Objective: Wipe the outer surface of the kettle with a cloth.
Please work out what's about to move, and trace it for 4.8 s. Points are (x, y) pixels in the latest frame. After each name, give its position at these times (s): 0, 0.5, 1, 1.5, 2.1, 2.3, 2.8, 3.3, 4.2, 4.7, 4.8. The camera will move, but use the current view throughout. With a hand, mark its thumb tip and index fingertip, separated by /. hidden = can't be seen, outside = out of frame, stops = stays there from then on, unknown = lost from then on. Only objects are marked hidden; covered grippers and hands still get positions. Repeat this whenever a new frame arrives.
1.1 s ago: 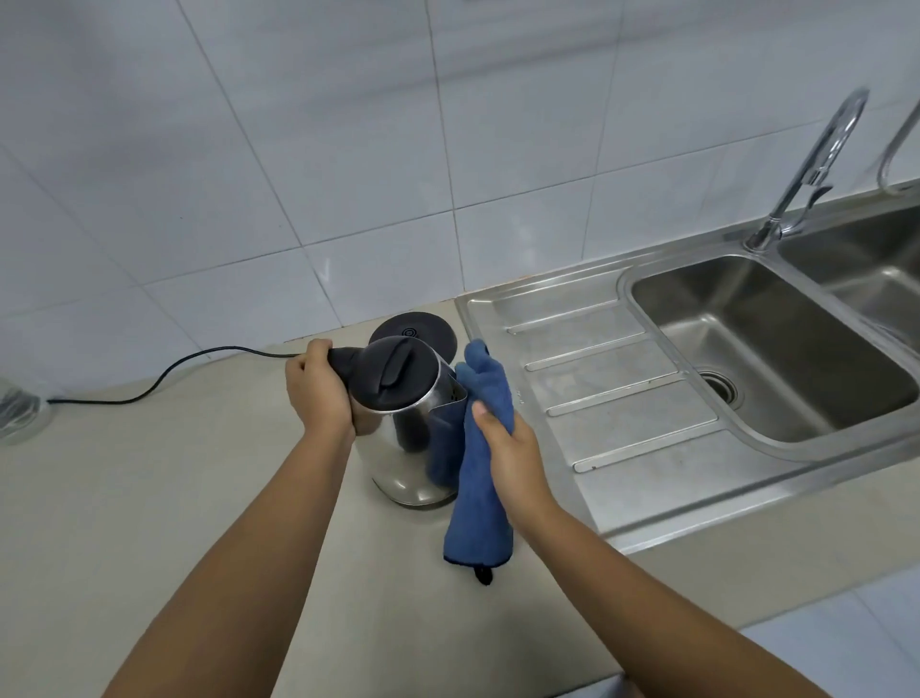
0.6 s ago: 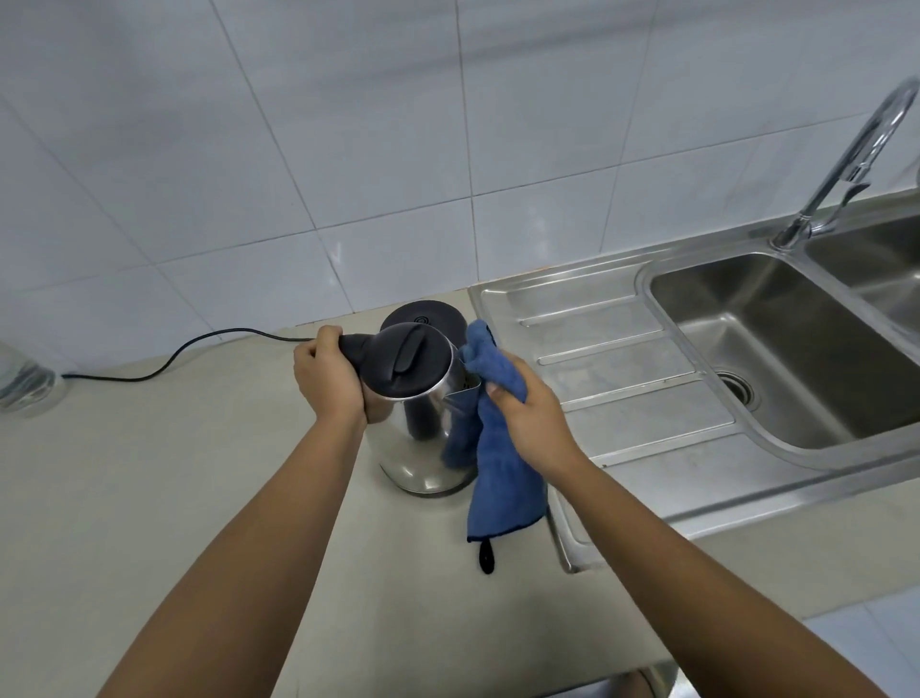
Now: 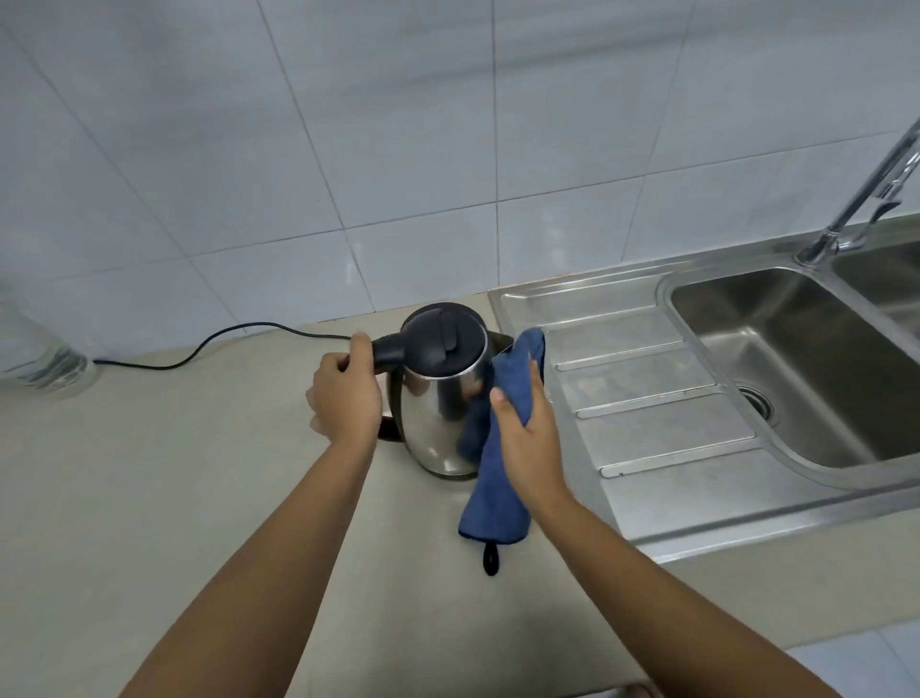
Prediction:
steel electric kettle with black lid and handle: (446, 391) (436, 360) (445, 394) (445, 395) (443, 395) (444, 394) (447, 362) (440, 279) (429, 288) stops
blue cloth with black trim: (502, 449) (474, 430) (566, 434) (576, 460) (584, 478) (575, 484) stops
left hand: (354, 334)/(367, 363) (352, 343)/(368, 392) (349, 348)/(366, 387) (350, 349)/(371, 385) (326, 355)/(369, 380) (328, 357)/(369, 383) (342, 329)/(365, 346) (342, 238)/(364, 253) (340, 252)/(359, 263) stops
right hand: (491, 390)/(519, 354) (426, 481)/(410, 414) (528, 452)/(522, 394) (554, 549)/(529, 481) (511, 463)/(521, 421) (484, 429)/(496, 369) (468, 410)/(485, 337) (464, 316)/(472, 252) (447, 311)/(454, 260) stops

